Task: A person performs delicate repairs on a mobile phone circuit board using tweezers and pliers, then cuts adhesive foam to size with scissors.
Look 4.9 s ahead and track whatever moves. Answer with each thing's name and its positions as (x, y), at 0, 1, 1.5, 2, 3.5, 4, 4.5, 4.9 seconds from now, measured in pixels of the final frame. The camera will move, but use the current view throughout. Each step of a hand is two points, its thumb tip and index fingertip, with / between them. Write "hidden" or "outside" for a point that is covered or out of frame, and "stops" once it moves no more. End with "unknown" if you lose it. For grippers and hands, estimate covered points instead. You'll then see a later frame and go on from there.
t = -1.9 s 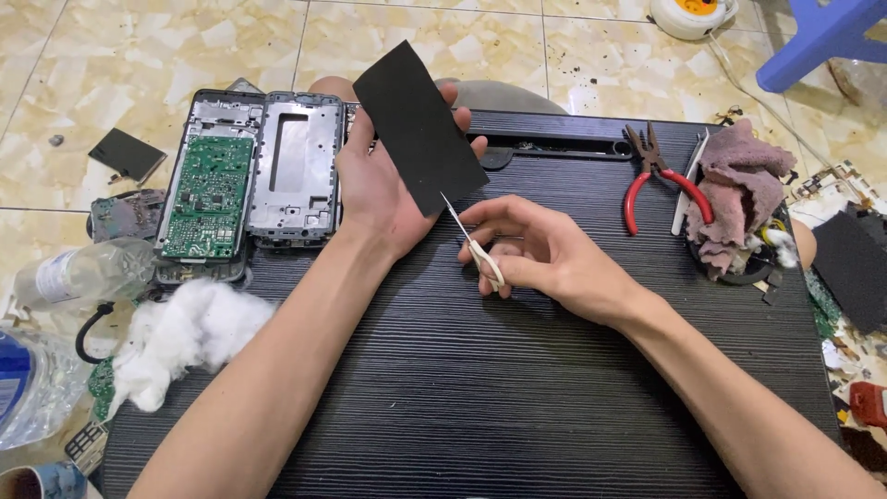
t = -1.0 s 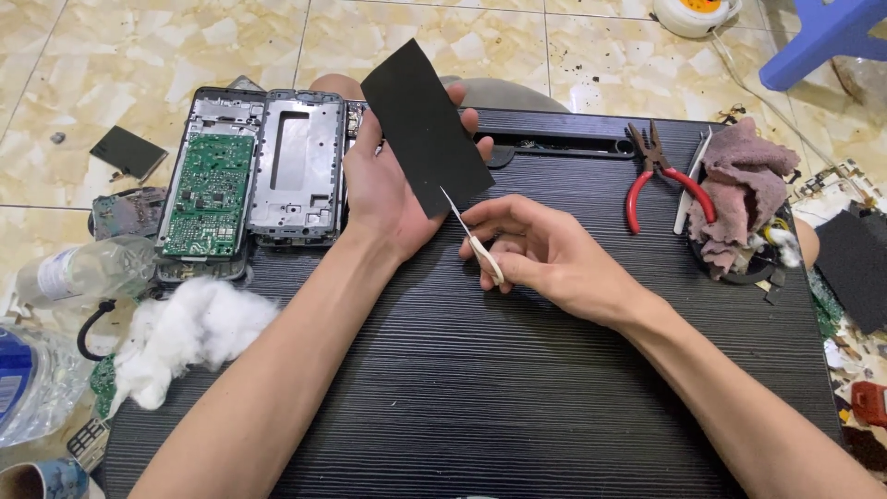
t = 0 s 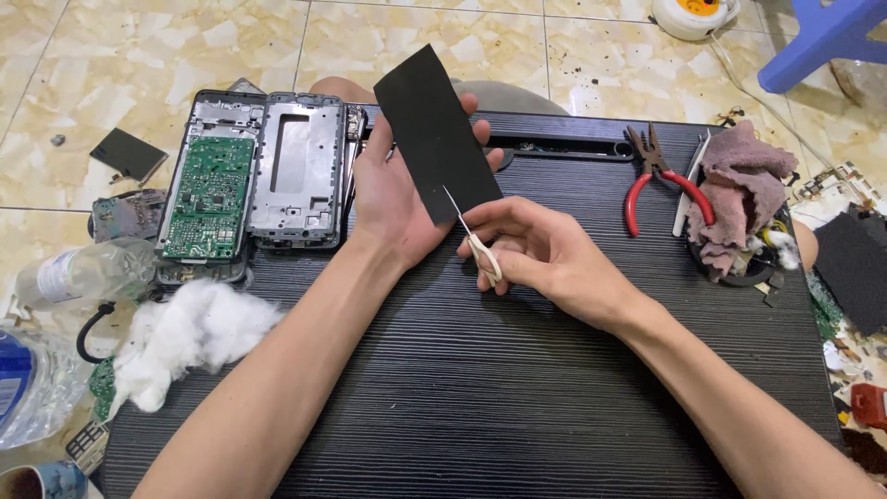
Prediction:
black foam sheet: (438, 134) (460, 166) (476, 175) (470, 182) (502, 193) (498, 182) (502, 172) (503, 169)
small white-handled scissors: (473, 237) (502, 251) (498, 229) (501, 222) (497, 220) (491, 215) (477, 227) (489, 219)
left hand: (386, 104)/(451, 88) (427, 105)/(497, 129) (442, 115)/(510, 139) (428, 218)/(468, 164) (438, 160)/(450, 160) (426, 157)/(442, 157) (437, 162)/(439, 164) (444, 166)/(445, 156)
right hand: (485, 259)/(463, 223) (531, 252)/(491, 238) (526, 235)/(489, 211) (529, 233)/(496, 207) (531, 207)/(489, 206) (525, 210)/(485, 209) (502, 235)/(471, 222) (515, 227)/(473, 212)

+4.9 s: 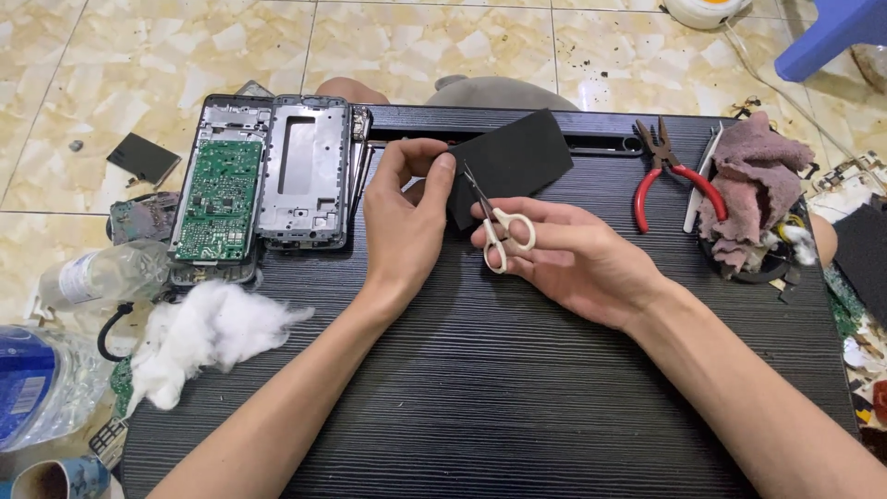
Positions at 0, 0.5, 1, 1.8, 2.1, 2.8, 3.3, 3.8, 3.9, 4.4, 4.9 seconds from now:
black foam sheet: (507, 166) (514, 144) (519, 143) (520, 150) (521, 149) (524, 144) (525, 139) (519, 143) (520, 141) (486, 155) (486, 174)
small white-handled scissors: (493, 218) (497, 204) (494, 209) (491, 209) (490, 207) (491, 199) (490, 198) (492, 205) (492, 205) (547, 154) (575, 184)
left hand: (447, 165)/(448, 155) (444, 161)/(437, 145) (442, 159)/(441, 144) (445, 162)/(449, 148) (444, 163)/(446, 148) (451, 167)/(451, 151) (451, 168)/(449, 151) (456, 172)/(454, 153) (453, 171)/(451, 152) (435, 165)/(430, 145) (438, 177)/(438, 151)
right hand: (520, 225)/(478, 211) (535, 211)/(483, 208) (523, 223)/(487, 204) (510, 223)/(483, 204) (507, 224)/(483, 204) (515, 208)/(486, 202) (513, 210)/(489, 201) (514, 212)/(490, 200) (513, 213)/(491, 198) (566, 172)/(551, 149) (564, 181)/(561, 167)

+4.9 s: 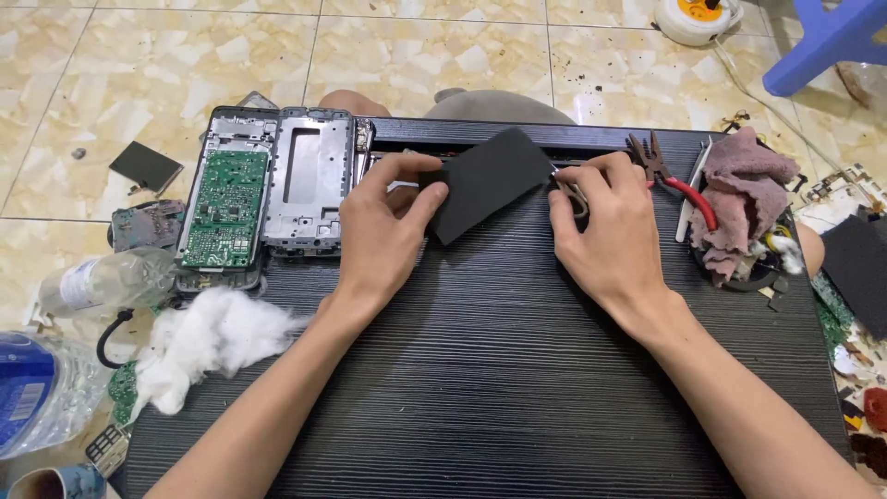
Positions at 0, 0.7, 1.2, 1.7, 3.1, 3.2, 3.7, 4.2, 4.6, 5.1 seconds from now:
black foam sheet: (485, 184) (511, 166) (266, 196) (247, 215) stops
small white-handled scissors: (571, 195) (552, 194) (552, 194) (552, 194) (597, 182) (596, 186) (639, 216) stops
small black adhesive foam piece: (431, 179) (431, 204) hidden hidden (485, 181) (491, 188) (502, 177) (510, 173) (507, 180) (511, 184)
left hand: (439, 187)/(439, 162) (433, 211)/(437, 196) (454, 252)/(453, 235) (453, 245)/(451, 234) (478, 186)/(482, 163) (484, 181)/(486, 168) (499, 185)/(499, 166) (500, 185)/(504, 167) (493, 183)/(502, 167) (498, 178)/(502, 171)
right hand: (560, 192)/(558, 178) (547, 149)/(553, 100) (300, 143)/(289, 113) (319, 119)/(316, 117) (599, 193)/(597, 182) (589, 190)/(586, 169) (518, 176)/(513, 165) (517, 181)/(520, 164) (515, 182)/(518, 160) (527, 171)/(519, 164)

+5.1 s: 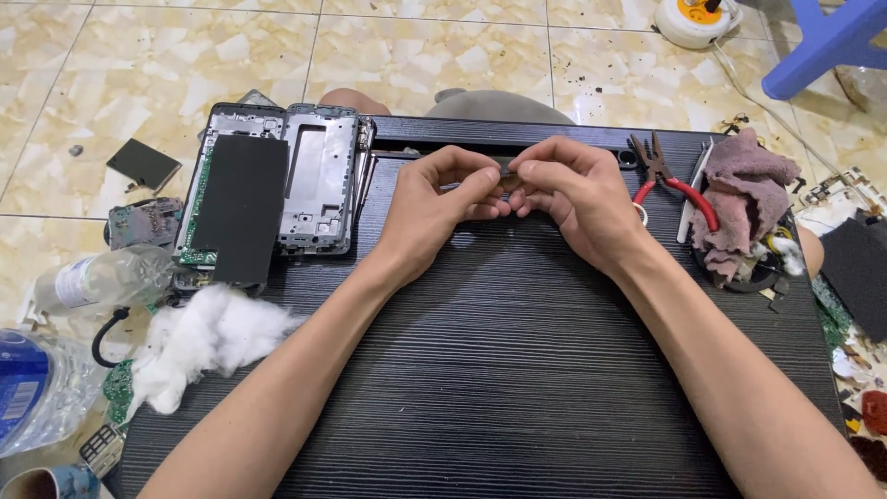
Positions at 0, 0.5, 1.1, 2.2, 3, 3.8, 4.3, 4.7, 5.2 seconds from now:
small white-handled scissors: (640, 213) (640, 213) (640, 213) (640, 213) (640, 213) (640, 213) (595, 165) (541, 156) (507, 199)
small black adhesive foam piece: (507, 179) (503, 174) (504, 170) (506, 180) (503, 186) (500, 166) (482, 166) (472, 163) (483, 170)
left hand: (494, 172)/(499, 166) (494, 179)/(496, 162) (493, 176)/(497, 170) (494, 181)/(499, 182) (495, 185)/(498, 187) (494, 160)/(486, 154) (475, 159)/(469, 144) (464, 158)/(468, 138) (476, 162)/(471, 145)
right hand: (523, 166)/(516, 159) (517, 167)/(511, 155) (514, 174)/(511, 158) (512, 177)/(504, 177) (510, 178)/(506, 183) (509, 167)/(504, 161) (581, 166)/(607, 163) (537, 152)/(538, 147) (505, 182)/(480, 160)

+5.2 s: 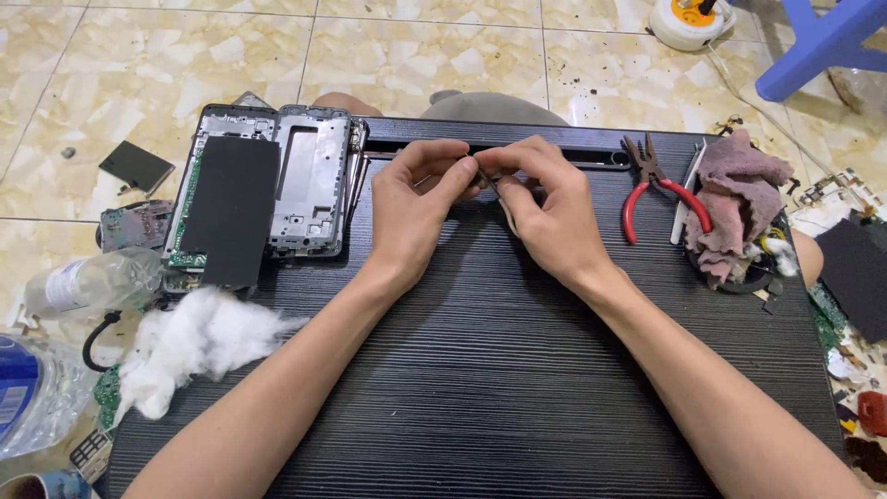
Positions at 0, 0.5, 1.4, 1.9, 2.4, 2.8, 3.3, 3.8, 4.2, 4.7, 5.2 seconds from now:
small white-handled scissors: (502, 201) (475, 190) (492, 198) (490, 198) (484, 197) (484, 195) (483, 188) stops
small black adhesive foam piece: (478, 172) (451, 161) (440, 143) (439, 142) (440, 141) (442, 141) (448, 142) (452, 146) (450, 144) stops
left hand: (471, 164)/(465, 147) (449, 158)/(435, 133) (444, 148)/(427, 132) (444, 148)/(427, 131) (446, 149)/(429, 130) (445, 149)/(430, 131) (453, 155)/(438, 135) (457, 157)/(442, 137) (456, 156)/(439, 134) (451, 155)/(434, 125) (447, 154)/(439, 132)
right hand: (500, 183)/(475, 161) (504, 208)/(469, 186) (509, 208)/(481, 171) (504, 215)/(481, 180) (498, 217)/(479, 179) (500, 218)/(479, 181) (497, 212)/(478, 176) (497, 205)/(479, 172) (498, 208)/(479, 174) (505, 197)/(485, 168) (504, 200)/(483, 174)

